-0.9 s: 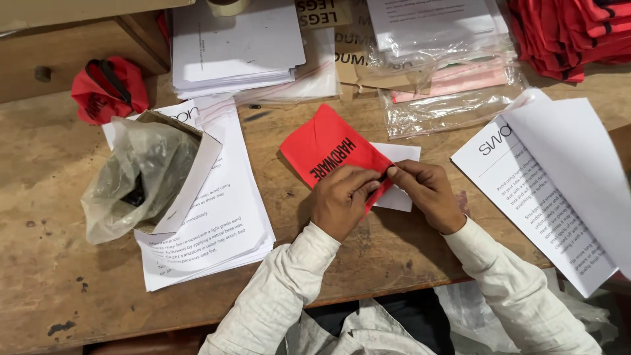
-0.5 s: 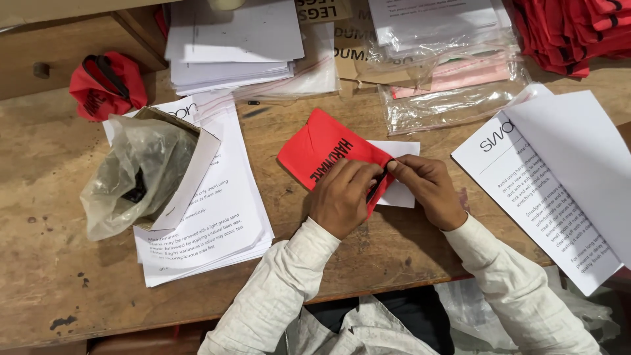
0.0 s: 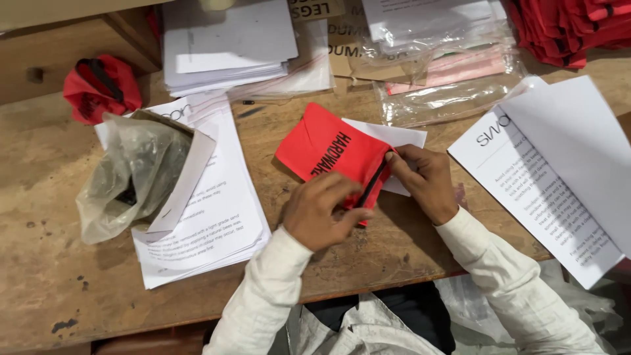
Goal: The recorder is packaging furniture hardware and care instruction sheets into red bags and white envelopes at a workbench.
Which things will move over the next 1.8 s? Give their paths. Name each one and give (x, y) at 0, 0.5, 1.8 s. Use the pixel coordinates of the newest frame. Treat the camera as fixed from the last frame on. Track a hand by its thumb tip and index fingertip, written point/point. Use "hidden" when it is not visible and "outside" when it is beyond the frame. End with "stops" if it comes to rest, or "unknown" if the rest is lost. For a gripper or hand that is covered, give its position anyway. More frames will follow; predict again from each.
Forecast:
folded white paper sheet: (390, 150) (456, 142) (433, 190)
left hand: (367, 213)/(357, 193) (369, 182)/(361, 178) (374, 193)/(371, 173)
right hand: (391, 157)/(388, 154) (449, 171)/(468, 148) (434, 214)/(442, 187)

